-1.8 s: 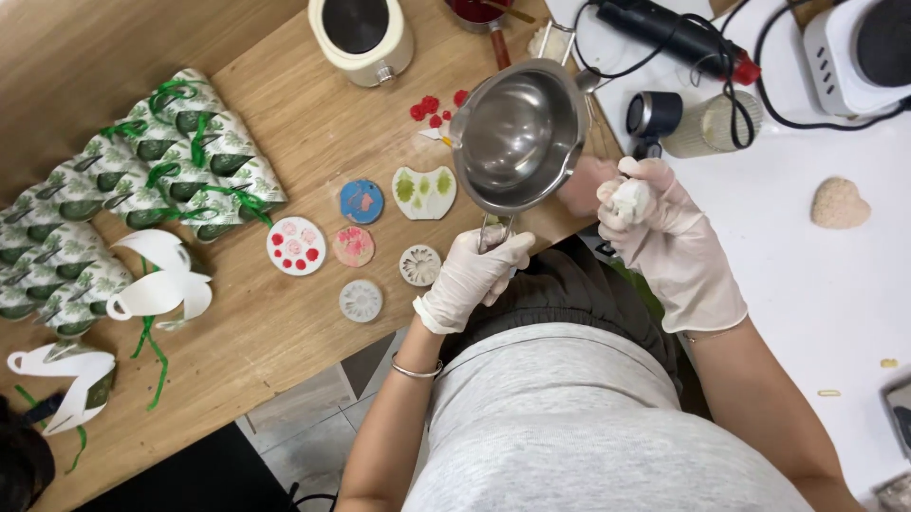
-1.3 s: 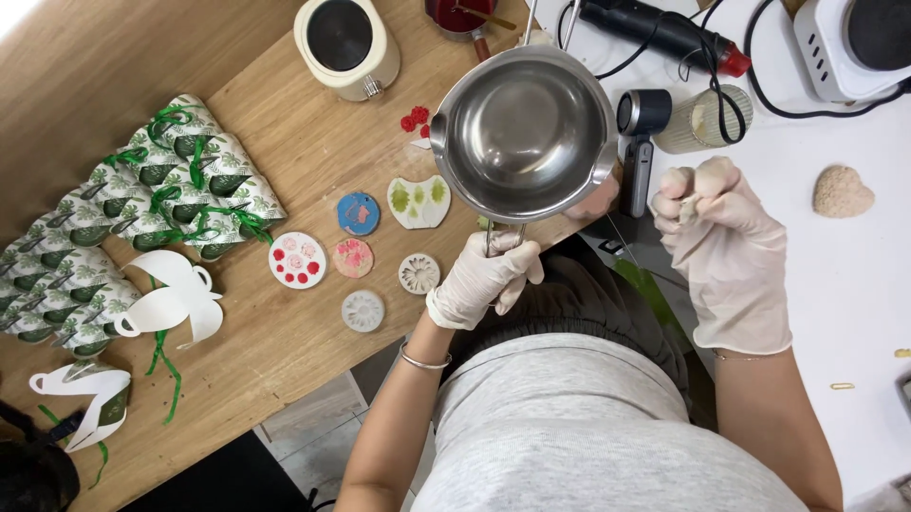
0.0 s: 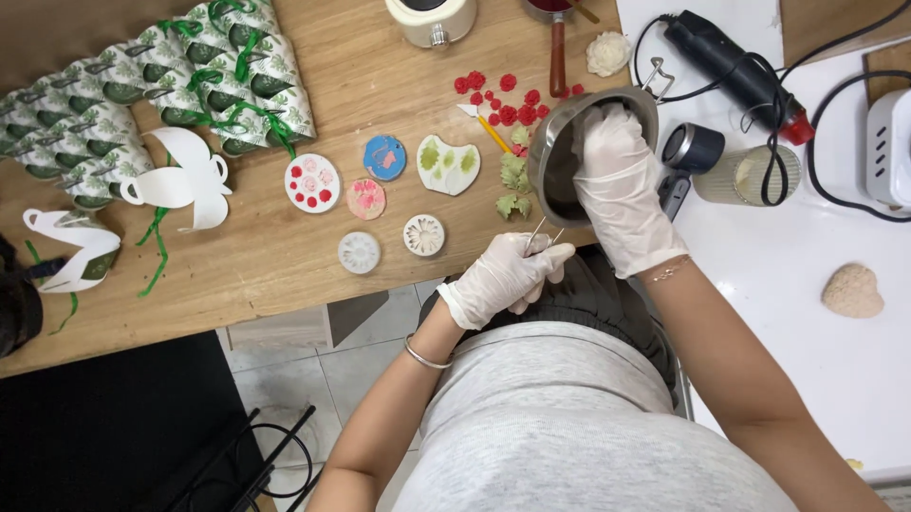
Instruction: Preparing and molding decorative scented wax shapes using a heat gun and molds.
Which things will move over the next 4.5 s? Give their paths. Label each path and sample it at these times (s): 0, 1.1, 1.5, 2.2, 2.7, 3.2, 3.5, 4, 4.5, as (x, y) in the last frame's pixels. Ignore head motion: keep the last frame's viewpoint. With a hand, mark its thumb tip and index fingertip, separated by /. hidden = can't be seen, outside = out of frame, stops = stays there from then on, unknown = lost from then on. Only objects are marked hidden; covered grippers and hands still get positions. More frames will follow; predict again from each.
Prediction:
steel melting pot with wire handle: (587, 154) (386, 147) (396, 101) outside outside stops
crumpled white tissue: (587, 125) (567, 215) (537, 246) (534, 249) (484, 223) (383, 124) (313, 56) stops
left hand: (568, 245)/(548, 279) (406, 227)/(402, 258) (415, 193)/(407, 211) (427, 48)/(412, 49) (405, 243)/(406, 241) (406, 237)/(385, 209) (405, 245)/(391, 213) (389, 246)/(381, 236) (332, 272)/(324, 267)
right hand: (580, 153)/(579, 137) (540, 223)/(526, 201) (513, 241)/(511, 222) (501, 247)/(505, 240) (446, 223)/(442, 218) (362, 229)/(346, 215) (360, 250)/(336, 236) (341, 205)/(344, 199) (280, 80)/(277, 50)

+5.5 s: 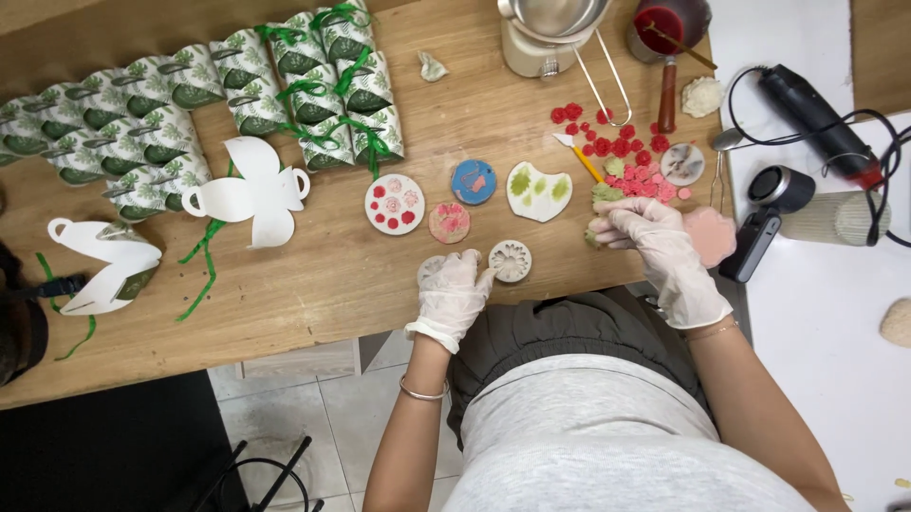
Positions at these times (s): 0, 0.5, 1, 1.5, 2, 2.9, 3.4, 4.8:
steel melting pot with wire handle: (555, 11) (555, 11) (555, 11) (555, 11) (608, 38) (600, 72) stops
cream electric wax warmer: (538, 51) (538, 51) (538, 51) (541, 75) (558, 89) (579, 114) stops
left hand: (493, 272)/(476, 259) (524, 264)/(501, 235) (524, 253)/(503, 231) (659, 104)/(612, 109) (586, 137)/(601, 141) (547, 213)/(536, 200) (523, 252)/(510, 246) (466, 268)/(447, 259)
right hand: (616, 211)/(604, 208) (657, 107)/(625, 116) outside outside outside (680, 106)/(647, 108) (634, 219)/(623, 219) (586, 284)/(580, 267)

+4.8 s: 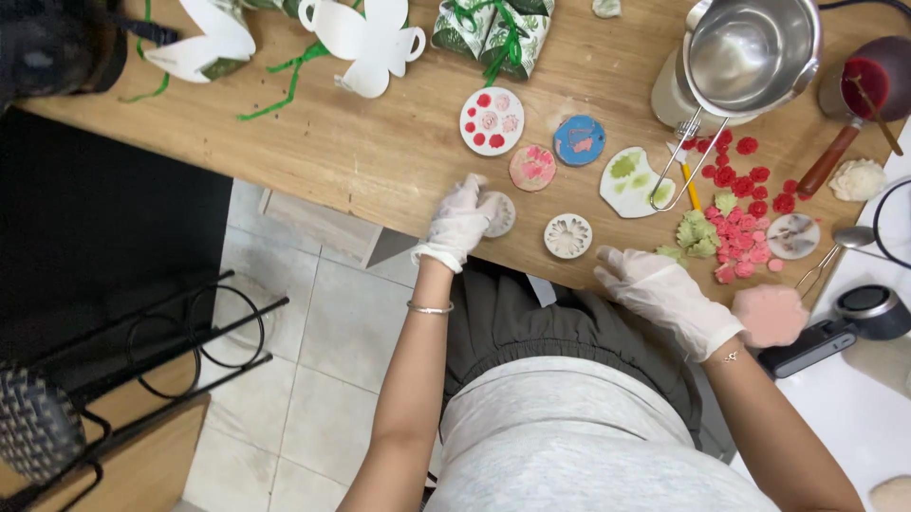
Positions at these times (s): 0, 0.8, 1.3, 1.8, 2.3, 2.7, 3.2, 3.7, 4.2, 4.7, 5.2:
white round mold with red wax flowers: (491, 121) (528, 126) (525, 142) (548, 198) (563, 212) (568, 215) (571, 213) (575, 208) (573, 207) (563, 209) (512, 152)
left hand: (498, 202)/(485, 186) (523, 116)/(512, 119) (529, 157)/(505, 125) (537, 198)/(538, 172) (568, 203)/(574, 185) (570, 195)/(581, 188) (572, 194)/(586, 186) (570, 189)/(580, 178) (577, 214)/(578, 180) (568, 212)/(573, 182) (508, 152)/(505, 132)
right hand: (598, 274)/(602, 258) (529, 257)/(545, 246) (549, 226)/(559, 214) (609, 187)/(594, 188) (621, 189)/(602, 188) (626, 185)/(601, 194) (631, 183)/(604, 196) (639, 184)/(619, 185) (638, 196)/(623, 194) (624, 196)/(606, 195) (658, 217)/(628, 215)

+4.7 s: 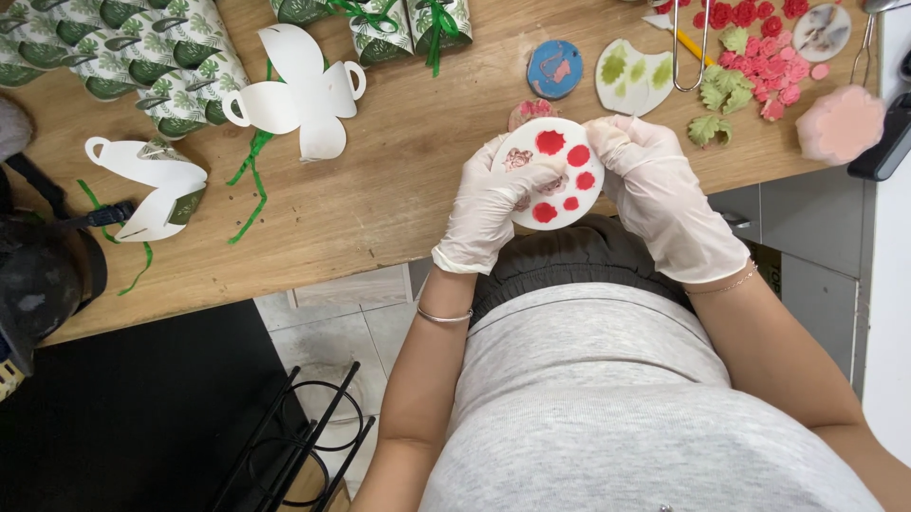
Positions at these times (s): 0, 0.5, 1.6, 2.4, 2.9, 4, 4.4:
white round mold with red wax flowers: (548, 174) (471, 144) (451, 151) stops
pink and beige wax disc: (532, 111) (532, 111) (530, 124) outside outside stops
left hand: (555, 169)/(544, 138) (468, 143)/(455, 127) (534, 156)/(507, 110) (553, 14)/outside outside (585, 126)/(545, 39) (559, 145)/(533, 72)
right hand: (599, 123)/(582, 132) (644, 123)/(613, 136) (642, 198)/(642, 191) (647, 196)/(646, 188) (671, 192)/(672, 183) (699, 159)/(737, 116) (695, 147)/(721, 118)

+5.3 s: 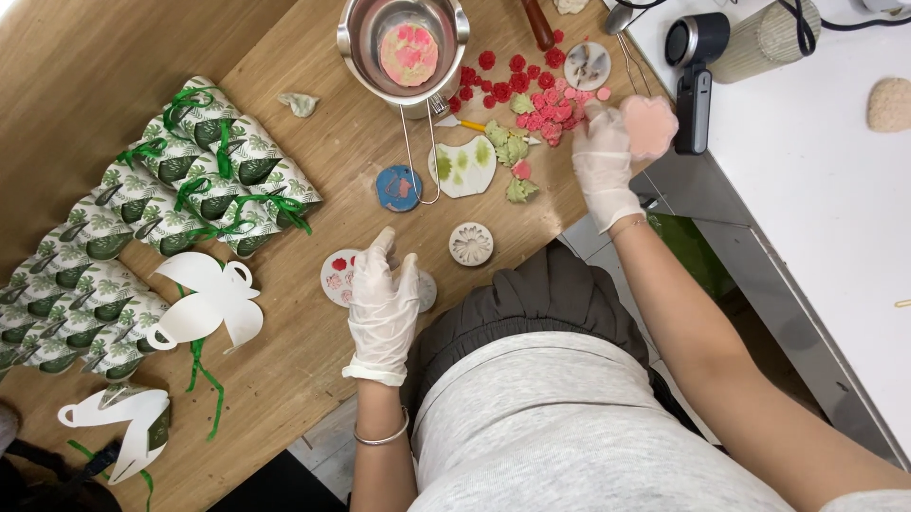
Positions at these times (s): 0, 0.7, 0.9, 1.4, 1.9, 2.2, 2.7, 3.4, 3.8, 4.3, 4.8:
small pink wax flower: hidden hidden hidden (573, 159) (454, 56) (390, 57) stops
left hand: (414, 259)/(389, 231) (414, 265)/(395, 241) (414, 263)/(395, 239) (407, 268)/(391, 247) (414, 273)/(396, 252) (394, 285)/(378, 270) (400, 281)/(383, 262) stops
right hand: (580, 127)/(584, 108) (600, 137)/(596, 121) (585, 145)/(577, 117) (568, 162)/(576, 152) (454, 65)/(466, 39) (583, 70)/(579, 63) (580, 136)/(581, 106) (570, 141)/(569, 111) (571, 135)/(571, 117) (575, 128)/(576, 119) (566, 67)/(572, 53)

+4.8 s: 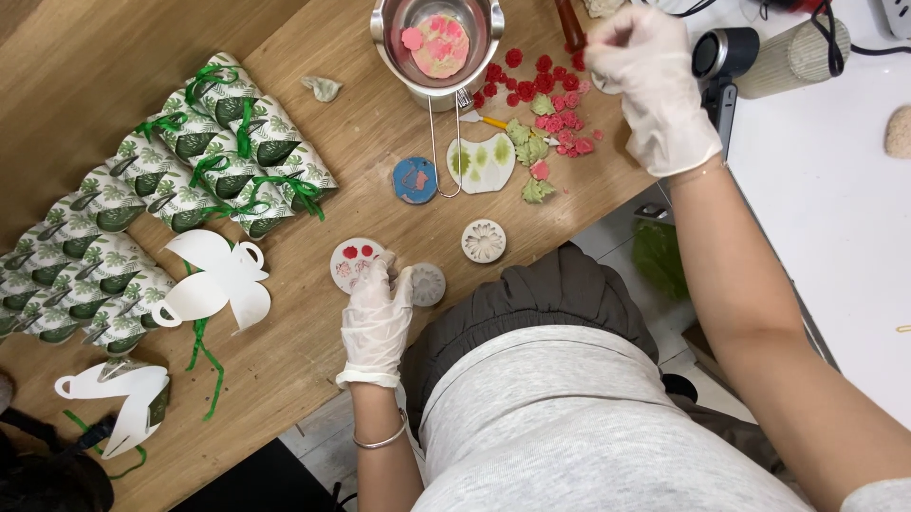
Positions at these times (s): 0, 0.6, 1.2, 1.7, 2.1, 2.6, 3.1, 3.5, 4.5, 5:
small pink wax flower: (539, 169) (539, 169) (539, 169) (539, 169) (539, 169) (539, 169) (532, 170) (549, 145) hidden hidden
left hand: (409, 273)/(391, 255) (403, 281)/(386, 267) (407, 277)/(391, 261) (399, 282)/(383, 267) (409, 279)/(391, 264) (409, 287)/(390, 270) stops
right hand: (583, 64)/(590, 50) (594, 21)/(598, 25) (577, 62)/(585, 59) (592, 5)/(597, 8) (603, 115)/(634, 108) (505, 8)/(515, 1) (517, 172)/(540, 171) (565, 130)/(554, 140) (526, 118)/(544, 100) (572, 123)/(573, 126)

